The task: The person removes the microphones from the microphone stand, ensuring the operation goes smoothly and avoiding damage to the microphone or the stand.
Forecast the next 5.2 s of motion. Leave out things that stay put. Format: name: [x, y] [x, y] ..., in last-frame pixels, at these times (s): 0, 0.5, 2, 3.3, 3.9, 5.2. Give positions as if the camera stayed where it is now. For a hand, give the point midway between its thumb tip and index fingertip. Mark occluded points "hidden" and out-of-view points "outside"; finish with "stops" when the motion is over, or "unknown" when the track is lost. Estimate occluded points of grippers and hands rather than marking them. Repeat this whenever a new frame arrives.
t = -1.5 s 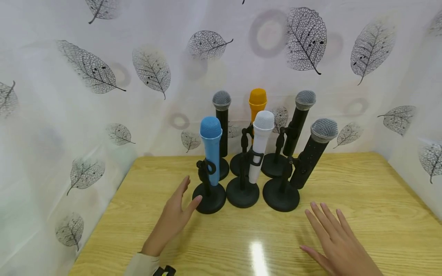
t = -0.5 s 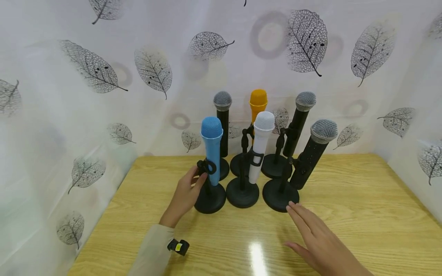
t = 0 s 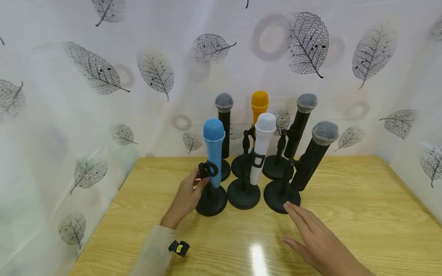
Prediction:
blue microphone: [215, 153] [217, 159] [241, 177] [257, 185] stops
black microphone stand: [210, 190] [211, 198] [229, 219] [240, 227] stops
left hand: [208, 175] [211, 184] [231, 205] [244, 211] [242, 207] [243, 203]
right hand: [283, 222] [280, 220] [275, 213] [260, 196] [255, 194] [254, 191]

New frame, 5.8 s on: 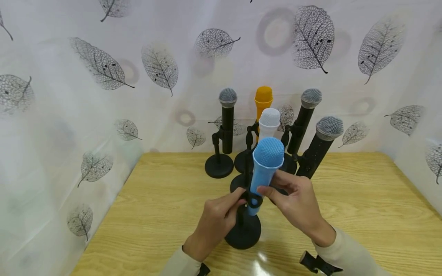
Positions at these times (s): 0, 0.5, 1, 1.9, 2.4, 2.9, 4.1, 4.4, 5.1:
blue microphone: [262, 175] [263, 173] [263, 170] [265, 164] [265, 160] [268, 155] [316, 137] [327, 139] [347, 144]
black microphone stand: [242, 220] [242, 220] [241, 221] [242, 221] [242, 221] [242, 222] [236, 217] [231, 214] [215, 208]
left hand: [247, 198] [247, 198] [247, 198] [247, 199] [247, 199] [247, 199] [239, 196] [232, 194] [213, 187]
right hand: [259, 181] [260, 180] [260, 178] [262, 172] [262, 169] [265, 164] [310, 145] [322, 147] [345, 149]

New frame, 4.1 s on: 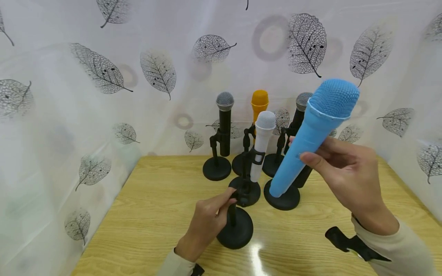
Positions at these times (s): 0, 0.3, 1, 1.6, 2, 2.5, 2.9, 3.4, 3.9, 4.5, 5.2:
blue microphone: [309, 138] [320, 140] [339, 145] [348, 151] [349, 157] [346, 167] [341, 181] [338, 195] [335, 204] [332, 207] [333, 208]
black microphone stand: [233, 218] [228, 215] [213, 209] [203, 203] [195, 198] [187, 192] [183, 188] [178, 185] [175, 181] [173, 178] [173, 178]
left hand: [236, 197] [230, 195] [211, 188] [199, 182] [190, 177] [181, 171] [175, 167] [170, 162] [167, 159] [165, 156] [163, 156]
right hand: [303, 146] [315, 148] [338, 149] [349, 151] [352, 153] [349, 160] [343, 172] [336, 182] [333, 191] [329, 196] [331, 195]

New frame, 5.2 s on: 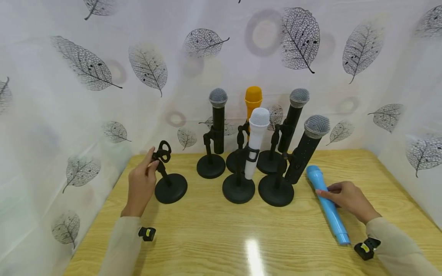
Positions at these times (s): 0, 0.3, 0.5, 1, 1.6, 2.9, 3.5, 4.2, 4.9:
black microphone with silver mesh head: [218, 121] [218, 121] [218, 121] [218, 121] [218, 121] [218, 121] [216, 125] [213, 132] [212, 142]
black microphone stand: [209, 156] [209, 156] [209, 156] [209, 156] [209, 156] [210, 156] [209, 159] [207, 166] [204, 178]
left hand: [155, 155] [154, 169] [162, 178] [194, 180] [202, 157] [208, 135] [207, 138] [205, 146] [202, 157]
right hand: [324, 191] [325, 191] [326, 190] [330, 187] [305, 199] [275, 219] [276, 219] [277, 221] [272, 218]

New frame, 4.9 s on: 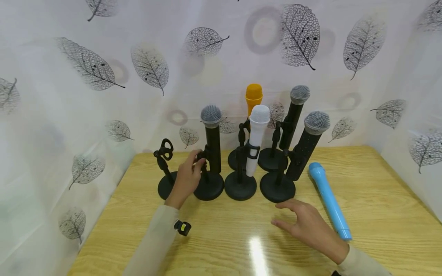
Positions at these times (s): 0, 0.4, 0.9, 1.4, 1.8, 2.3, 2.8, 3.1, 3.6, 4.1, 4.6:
black microphone with silver mesh head: [213, 140] [214, 147] [221, 157] [229, 164] [237, 170] [247, 175] [256, 177] [259, 177] [264, 177] stops
black microphone stand: [206, 176] [206, 183] [210, 194] [216, 201] [222, 207] [230, 212] [235, 215] [238, 216] stops
left hand: [204, 155] [205, 163] [210, 175] [217, 182] [224, 188] [232, 193] [240, 195] [243, 195] [248, 196] stops
right hand: [273, 214] [271, 212] [268, 207] [261, 196] [255, 190] [249, 182] [251, 182] [255, 184] [260, 184] stops

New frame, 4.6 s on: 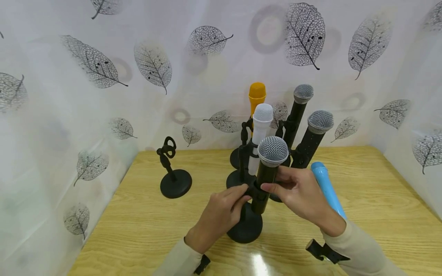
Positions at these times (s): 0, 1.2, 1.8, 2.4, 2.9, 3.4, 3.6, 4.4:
black microphone with silver mesh head: [267, 176] [267, 175] [268, 175] [266, 174] [268, 168] [268, 163] [269, 161] [271, 153]
right hand: [262, 182] [262, 182] [263, 181] [262, 181] [263, 175] [263, 171] [263, 169] [266, 162]

